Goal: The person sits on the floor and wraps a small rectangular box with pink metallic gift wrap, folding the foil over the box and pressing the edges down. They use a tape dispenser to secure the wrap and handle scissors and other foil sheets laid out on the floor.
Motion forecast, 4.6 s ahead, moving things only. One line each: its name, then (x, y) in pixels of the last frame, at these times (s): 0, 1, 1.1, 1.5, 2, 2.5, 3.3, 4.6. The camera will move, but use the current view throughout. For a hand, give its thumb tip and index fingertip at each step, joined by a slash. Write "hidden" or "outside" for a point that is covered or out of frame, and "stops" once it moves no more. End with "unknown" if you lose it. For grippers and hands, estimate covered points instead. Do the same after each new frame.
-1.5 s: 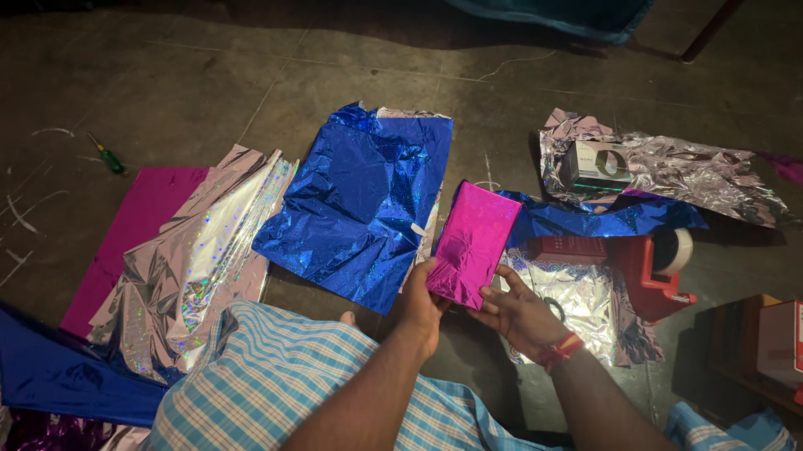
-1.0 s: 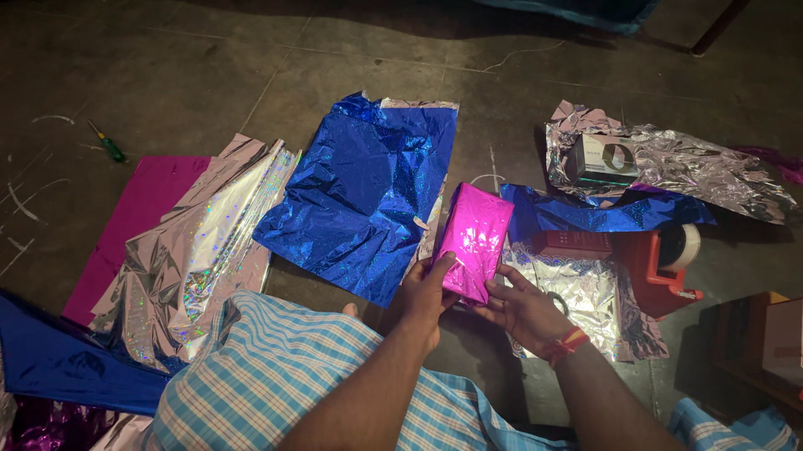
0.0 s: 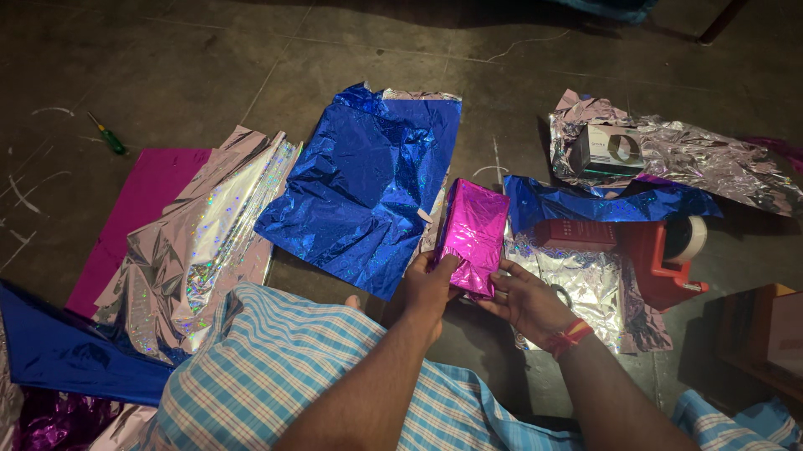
pink foil-wrapped box: (473, 237) (468, 239) (472, 236) (479, 224) (493, 142) (498, 107) (511, 117) (511, 117)
left hand: (455, 257)/(451, 250) (456, 255)/(455, 258) (458, 256)/(455, 256) (454, 252)/(452, 260) (469, 173)/(457, 171) (481, 131)/(473, 129) (507, 220)/(495, 183) (532, 264)/(526, 229)
right hand: (498, 277)/(489, 262) (501, 278)/(495, 258) (502, 274)/(495, 257) (501, 258)/(497, 248) (504, 178)/(497, 172) (510, 130)/(507, 134) (524, 174)/(541, 163) (625, 222)/(666, 218)

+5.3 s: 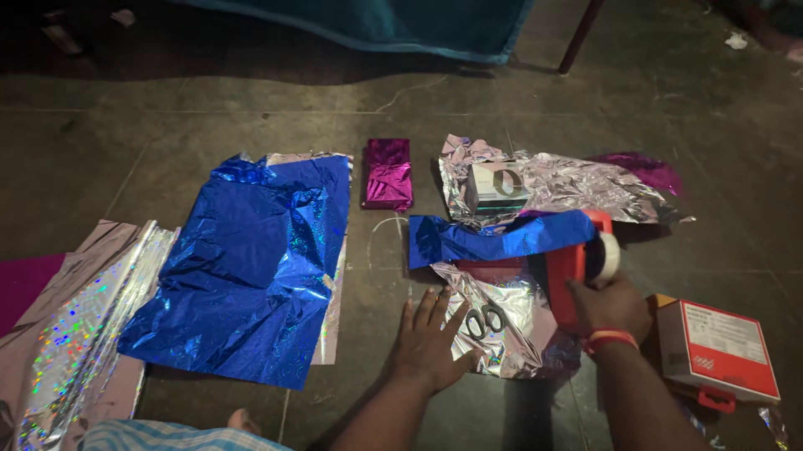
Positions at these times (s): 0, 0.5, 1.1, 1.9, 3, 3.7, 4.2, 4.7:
red tape dispenser: (582, 269) (666, 163) (392, 285) (393, 302) (393, 302) (440, 283) (458, 290) (467, 278)
small blue and silver foil sheet: (496, 288) (496, 288) (496, 288) (491, 289) (523, 273) (552, 283) (559, 289) (559, 289)
left hand: (478, 355)/(463, 301) (475, 342)/(452, 286) (401, 295)/(389, 287) (505, 340)/(482, 282) (500, 325)/(480, 277) (465, 295)/(422, 251) (391, 294)/(364, 262) (272, 297)/(240, 263)
right hand: (567, 287)/(593, 285) (635, 206)/(674, 195) (394, 305)/(414, 292) (483, 301)/(497, 244) (502, 286)/(534, 232) (474, 272)/(501, 234) (447, 263)/(464, 232) (447, 298)/(449, 288)

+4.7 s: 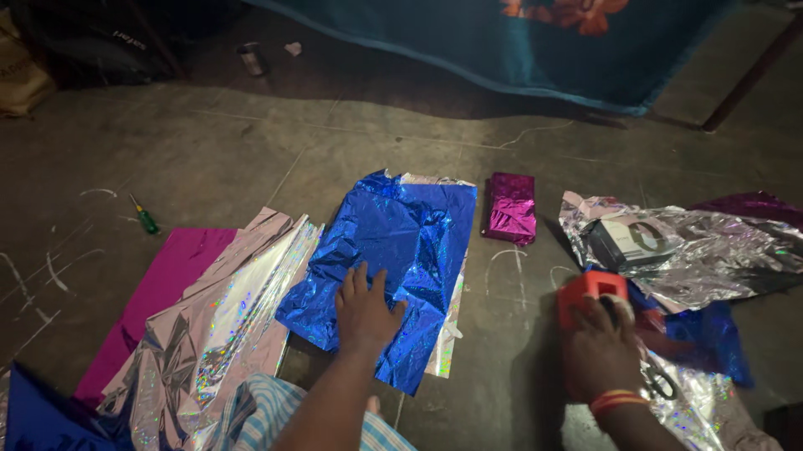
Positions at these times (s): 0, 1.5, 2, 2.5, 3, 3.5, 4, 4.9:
red tape dispenser: (593, 326) (609, 332) stops
large blue foil sheet: (386, 276) (516, 318) (514, 319) (431, 323) (417, 317) (426, 311) (414, 292) (398, 283)
white earphone box: hidden hidden hidden (509, 300) (509, 300) (509, 300) (509, 300) (494, 313)
left hand: (403, 305)/(380, 269) (494, 330)/(460, 296) (492, 311)/(462, 283) (372, 247)/(372, 245) (337, 247)/(330, 248) (386, 248)/(387, 230) (328, 203)/(307, 203) (428, 322)/(396, 274)
right hand: (572, 341)/(572, 332) (543, 332)/(553, 327) (532, 309)/(539, 301) (364, 281)/(353, 264) (465, 314)/(501, 282) (478, 332)/(509, 296) (479, 330)/(511, 292) (496, 334)/(541, 330)

